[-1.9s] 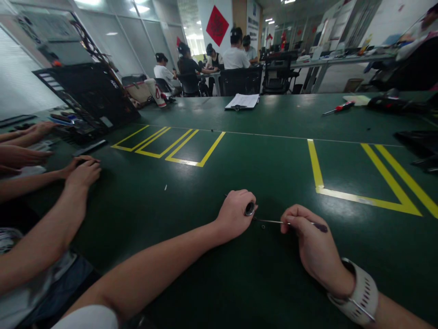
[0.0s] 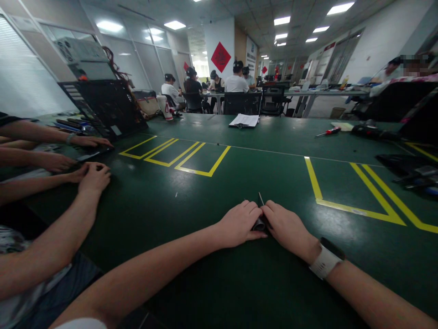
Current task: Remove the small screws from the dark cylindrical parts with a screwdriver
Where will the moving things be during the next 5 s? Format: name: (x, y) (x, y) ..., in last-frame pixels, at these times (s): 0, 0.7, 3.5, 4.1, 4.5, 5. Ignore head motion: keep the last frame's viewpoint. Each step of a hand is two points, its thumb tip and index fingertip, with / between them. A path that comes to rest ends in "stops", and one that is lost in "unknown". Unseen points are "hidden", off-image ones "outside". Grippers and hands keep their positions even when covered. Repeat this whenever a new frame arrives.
purple-handled screwdriver: (262, 201) (285, 176) (387, 204) (328, 249) (336, 253) (318, 192)
dark metal cylindrical part: (259, 224) (282, 189) (275, 188) stops
dark metal cylindrical part: hidden hidden (376, 203) (306, 231) (264, 217) (255, 213)
left hand: (267, 239)/(263, 218) (283, 198)/(283, 186) (293, 205)/(299, 212) (308, 242)/(307, 229) (283, 234)/(273, 224) (276, 226)/(266, 221)
right hand: (269, 219)/(262, 219) (278, 190)/(279, 184) (336, 214)/(336, 227) (292, 278)/(282, 258) (301, 298)/(273, 282) (268, 190)/(277, 182)

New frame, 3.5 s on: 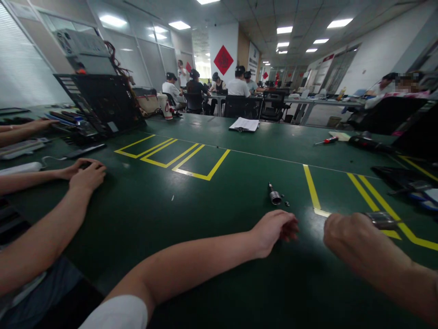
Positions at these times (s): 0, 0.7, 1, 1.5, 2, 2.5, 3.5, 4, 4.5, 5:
purple-handled screwdriver: (390, 222) (330, 266) (341, 273) (318, 203) (344, 213) (369, 222) (296, 223) (282, 231) (282, 231) (280, 227)
dark metal cylindrical part: (274, 196) (274, 196) (274, 196) (275, 196) (290, 190) (324, 193) (334, 196) stops
dark metal cylindrical part: (378, 220) (308, 245) (264, 229) (255, 224) (254, 224) (256, 223) (250, 211) (252, 217) stops
left hand: (293, 216)/(299, 224) (310, 259)/(308, 243) (284, 248)/(273, 236) (276, 238)/(265, 232) (275, 238)/(265, 232) (275, 239)/(266, 232) (259, 216)/(255, 214) (256, 220)/(254, 219) stops
right hand: (339, 229)/(336, 241) (293, 296)/(281, 273) (304, 323)/(274, 303) (268, 198)/(277, 190) (286, 193)/(294, 194) (319, 195)/(327, 202) (294, 222)/(293, 228) (281, 230)/(278, 240) (283, 229)/(277, 236) (287, 224)/(281, 229)

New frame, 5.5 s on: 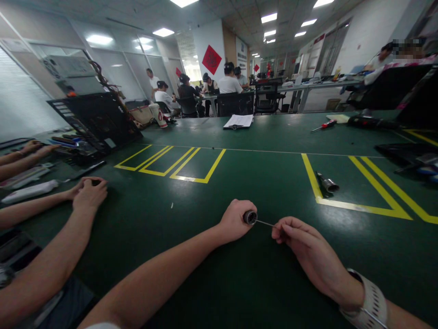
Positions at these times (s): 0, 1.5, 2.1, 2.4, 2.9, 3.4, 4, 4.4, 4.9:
purple-handled screwdriver: (276, 227) (294, 207) (287, 195) (270, 214) (279, 230) (268, 235) (281, 227) (283, 233) (279, 234)
dark metal cylindrical part: (250, 218) (248, 213) (248, 211) (245, 207) (244, 209) (251, 217) stops
left hand: (255, 219)/(253, 219) (252, 217)/(252, 213) (252, 216)/(252, 211) (249, 210)/(248, 206) (247, 213)/(249, 207) (251, 220)/(256, 219) stops
right hand: (282, 225)/(277, 231) (298, 208)/(293, 208) (278, 201)/(279, 194) (265, 223)/(260, 212) (279, 232)/(271, 236) (266, 245)/(256, 244) (279, 227)/(273, 234) (277, 233)/(274, 245) (276, 239)/(268, 244)

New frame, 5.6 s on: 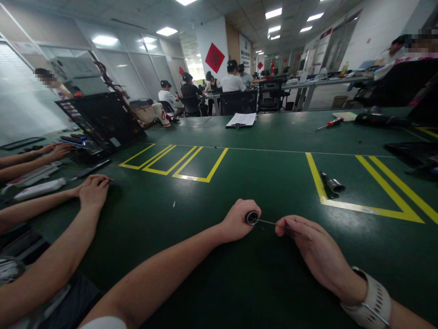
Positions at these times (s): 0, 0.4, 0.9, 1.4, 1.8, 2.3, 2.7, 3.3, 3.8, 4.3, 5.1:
purple-handled screwdriver: (281, 226) (280, 236) (280, 226) (280, 228) (280, 228) (277, 229) (276, 230) (277, 228) (277, 228) (280, 231) (286, 235)
right hand: (285, 218)/(277, 225) (277, 235)/(272, 245) (284, 219)/(277, 226) (283, 221)/(276, 230) (282, 222)/(277, 229) (281, 224)/(275, 232) (280, 227)/(272, 232) (281, 225)/(274, 229) (283, 223)/(275, 227) (281, 226)/(275, 233) (285, 229)/(281, 240)

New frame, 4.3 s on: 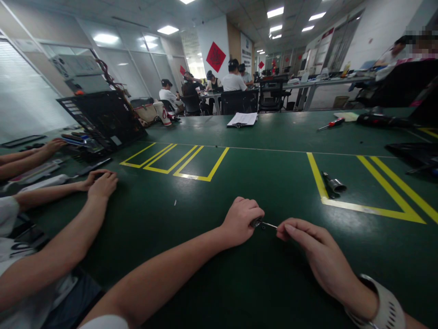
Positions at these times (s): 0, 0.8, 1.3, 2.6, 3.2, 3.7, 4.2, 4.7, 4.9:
purple-handled screwdriver: (282, 229) (288, 233) (286, 235) (295, 233) (287, 234) (281, 226) stops
dark metal cylindrical part: (257, 222) (256, 220) (257, 225) (257, 221) (254, 213) (253, 218) (252, 215) stops
left hand: (254, 219)/(260, 221) (253, 220)/(260, 220) (254, 222)/(262, 223) (262, 228)/(265, 224) (264, 221)/(262, 215) (265, 223)/(258, 222) (262, 218)/(256, 217) stops
right hand: (283, 224)/(277, 232) (287, 228)/(282, 239) (280, 230)/(278, 245) (289, 227)/(288, 240) (283, 236)/(276, 234) (286, 224)/(279, 226) (285, 223)/(278, 223) stops

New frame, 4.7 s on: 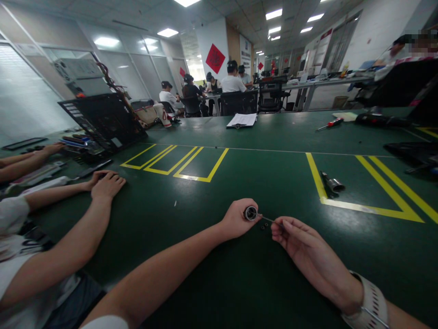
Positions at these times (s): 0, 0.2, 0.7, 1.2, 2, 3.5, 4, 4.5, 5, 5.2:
purple-handled screwdriver: (279, 224) (279, 224) (279, 226) (288, 237) (297, 229) (284, 201) (294, 231) (317, 302) (287, 207) (282, 204)
dark metal cylindrical part: (250, 213) (251, 214) (252, 217) (257, 223) (255, 220) (250, 208) (252, 207) (250, 206) (248, 199) (249, 198)
left hand: (261, 217)/(255, 216) (261, 217)/(256, 217) (259, 218)/(256, 218) (254, 220)/(257, 221) (255, 218)/(258, 218) (255, 211)/(256, 201) (256, 211)/(258, 202) (255, 209)/(257, 200) (250, 206)/(253, 192) (252, 201)/(253, 191)
right hand: (284, 221)/(276, 222) (282, 224)/(275, 222) (285, 223)/(280, 227) (279, 232)/(279, 245) (289, 224)/(284, 229) (279, 207)/(273, 206) unknown

